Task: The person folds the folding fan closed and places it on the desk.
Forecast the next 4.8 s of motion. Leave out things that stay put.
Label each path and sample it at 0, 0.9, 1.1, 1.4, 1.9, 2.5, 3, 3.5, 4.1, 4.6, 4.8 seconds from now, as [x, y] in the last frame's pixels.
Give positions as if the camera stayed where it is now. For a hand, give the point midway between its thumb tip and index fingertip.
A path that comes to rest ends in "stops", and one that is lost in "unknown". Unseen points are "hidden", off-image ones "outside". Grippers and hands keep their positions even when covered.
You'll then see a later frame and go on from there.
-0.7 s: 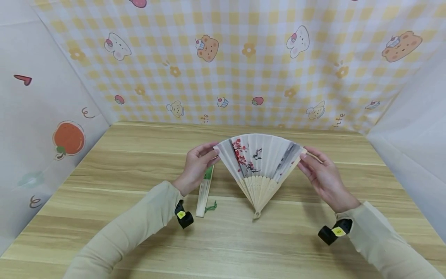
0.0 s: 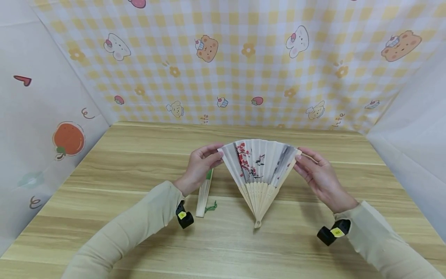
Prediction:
white floral folding fan: [259, 178] [258, 184] [257, 187] [256, 188] [255, 190] [252, 192] [251, 193] stops
left hand: [219, 150] [227, 152] [228, 153] [230, 153] [231, 152] [232, 152] [236, 154] [239, 154] [242, 155] stops
right hand: [298, 153] [289, 156] [286, 157] [282, 156] [278, 156] [271, 157] [268, 158] [266, 158] stops

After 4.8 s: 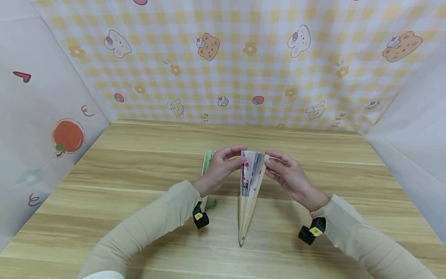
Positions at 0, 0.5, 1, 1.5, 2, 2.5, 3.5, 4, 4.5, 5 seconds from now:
white floral folding fan: [248, 194] [247, 193] [246, 194] [245, 194] [245, 194] [245, 196] [251, 192] [250, 186] [247, 183] hidden
right hand: [264, 157] [262, 157] [261, 157] [259, 156] [258, 157] [256, 158] [254, 152] [252, 150] [249, 151] unknown

